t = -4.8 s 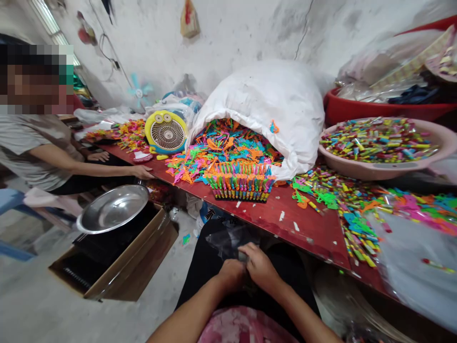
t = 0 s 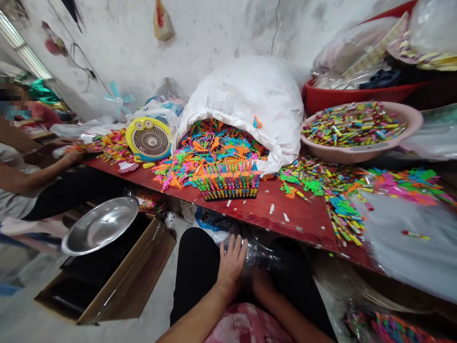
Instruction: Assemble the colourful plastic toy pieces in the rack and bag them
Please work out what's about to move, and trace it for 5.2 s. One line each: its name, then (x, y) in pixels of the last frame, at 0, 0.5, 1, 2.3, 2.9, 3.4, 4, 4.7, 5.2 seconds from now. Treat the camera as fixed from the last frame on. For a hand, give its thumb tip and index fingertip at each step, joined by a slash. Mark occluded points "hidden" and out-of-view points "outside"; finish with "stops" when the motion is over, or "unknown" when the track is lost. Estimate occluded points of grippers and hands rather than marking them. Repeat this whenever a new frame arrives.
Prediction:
clear plastic bag: (256, 257) (241, 262) (246, 264) (246, 266) (245, 265) (244, 262) (214, 236) (284, 287) (284, 277)
black rack of colourful toy pieces: (228, 181) (228, 181) (228, 181) (228, 181) (228, 181) (228, 181) (228, 181) (265, 193) (274, 193)
left hand: (246, 263)/(247, 243) (221, 251)/(219, 240) (239, 277)/(238, 275) (236, 278)/(236, 278) (238, 279)/(236, 275) (230, 260)/(232, 250) (203, 206)/(204, 196) (270, 250)/(274, 228) (261, 239)/(258, 219)

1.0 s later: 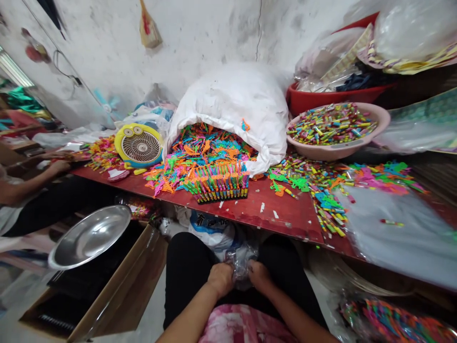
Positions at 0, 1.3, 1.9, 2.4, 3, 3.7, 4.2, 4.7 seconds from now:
clear plastic bag: (241, 264) (241, 266) (240, 264) (239, 262) (208, 238) (275, 281) (274, 272) (252, 254)
black rack of colourful toy pieces: (220, 183) (220, 183) (220, 183) (220, 183) (220, 183) (255, 192) (263, 192) (262, 190)
left hand: (234, 277)/(233, 275) (231, 278)/(231, 278) (233, 279)/(231, 275) (224, 261)/(226, 251) (195, 209)/(197, 199) (261, 247)/(264, 226) (252, 237)/(249, 218) (245, 214)/(244, 189)

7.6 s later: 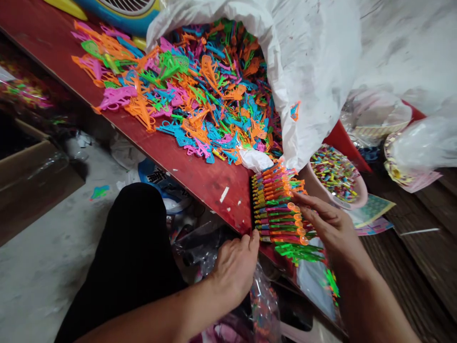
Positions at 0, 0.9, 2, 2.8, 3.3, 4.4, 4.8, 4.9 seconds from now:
clear plastic bag: (246, 303) (235, 294) (232, 286) (235, 283) (234, 280) (228, 284) (233, 286) (234, 286)
black rack of colourful toy pieces: (280, 210) (282, 212) (269, 191) (261, 188) (262, 188) (264, 186) (265, 190) (265, 190)
green plastic toy gun: hidden hidden hidden (327, 230) (316, 221) hidden hidden hidden
green plastic toy gun: hidden hidden hidden hidden hidden (314, 236) (306, 212) (302, 217)
left hand: (243, 255)/(256, 231) (234, 260)/(253, 241) (233, 246)/(242, 222) (229, 248)/(244, 221) (232, 248)/(243, 220) (230, 247)/(243, 217) (233, 250)/(245, 218) (233, 249)/(245, 219)
right hand: (302, 209)/(295, 196) (281, 253)/(276, 255) (264, 234)/(261, 239) (309, 234)/(304, 234) (287, 233)/(284, 228) (305, 234)/(296, 237) (301, 218)/(300, 221) (298, 221)/(301, 219)

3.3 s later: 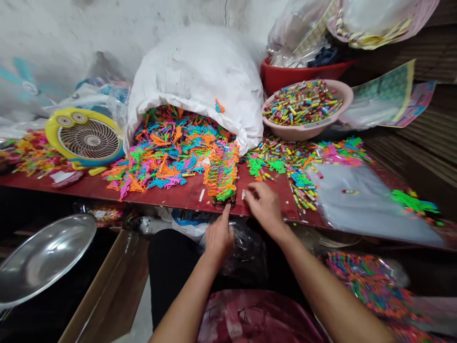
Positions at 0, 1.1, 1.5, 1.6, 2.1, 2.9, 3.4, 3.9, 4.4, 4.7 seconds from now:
green plastic toy gun: hidden (252, 179) (268, 163) (268, 169) hidden hidden hidden hidden hidden hidden
orange plastic toy gun: hidden hidden hidden hidden hidden (265, 154) (270, 168) hidden hidden hidden
green plastic toy gun: hidden hidden hidden hidden hidden hidden hidden hidden (240, 169) (259, 157)
right hand: (249, 190)/(248, 188) (241, 182)/(242, 189) (269, 170)/(272, 172) (266, 174)/(270, 170) (233, 193)/(235, 198) (257, 167)/(261, 175) (266, 176)/(266, 176) (236, 192)/(235, 190) (242, 175)/(242, 177) (258, 168)/(261, 173)

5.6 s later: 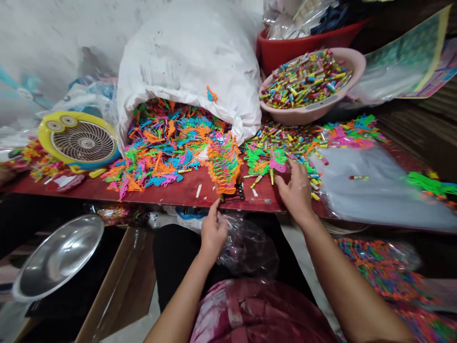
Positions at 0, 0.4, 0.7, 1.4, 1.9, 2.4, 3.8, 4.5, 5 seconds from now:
clear plastic bag: (248, 248) (274, 252) (245, 238) (243, 245) (248, 236) (249, 237) (221, 230) (200, 227) (227, 231)
black rack of colourful toy pieces: (224, 168) (244, 167) (244, 164) (227, 175) (218, 171) (218, 170) (208, 173) (209, 168) (204, 170)
left hand: (224, 218)/(219, 200) (259, 221)/(253, 195) (236, 201)/(240, 187) (235, 215)/(244, 201) (237, 206)/(239, 190) (238, 201)/(240, 191) (199, 198)/(203, 190) (187, 193)/(185, 187) (206, 199)/(203, 198)
right hand: (277, 177)/(283, 160) (275, 197)/(273, 186) (259, 194)/(261, 193) (249, 192)/(254, 197) (247, 184)/(244, 183) (246, 183)/(244, 182) (231, 201)/(228, 202) (231, 207)/(219, 195) (228, 189)/(224, 187)

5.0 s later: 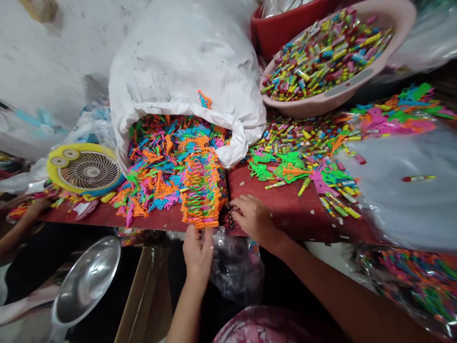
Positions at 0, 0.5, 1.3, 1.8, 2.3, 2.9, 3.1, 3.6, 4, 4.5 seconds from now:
clear plastic bag: (237, 267) (200, 246) (204, 246) (234, 248) (239, 248) (223, 267) (209, 259) (208, 256) (209, 260) (214, 260)
black rack of colourful toy pieces: (204, 191) (211, 180) (214, 180) (213, 177) (214, 177) (209, 187) (205, 186) (206, 185) (212, 185) (216, 182)
left hand: (209, 227)/(206, 225) (197, 209)/(198, 202) (174, 220)/(174, 205) (208, 202)/(199, 201) (208, 205)/(207, 202) (191, 230)/(194, 215) (182, 213)/(185, 195) (189, 217)/(196, 200) (200, 221)/(203, 203) (209, 216)/(210, 200)
right hand: (234, 210)/(229, 209) (229, 214)/(219, 212) (249, 182)/(244, 174) (247, 182)/(245, 180) (247, 181)/(246, 180) (244, 193)/(244, 183) (216, 208)/(221, 195) (214, 205)/(220, 199) (227, 209)/(226, 203) (226, 209)/(230, 201)

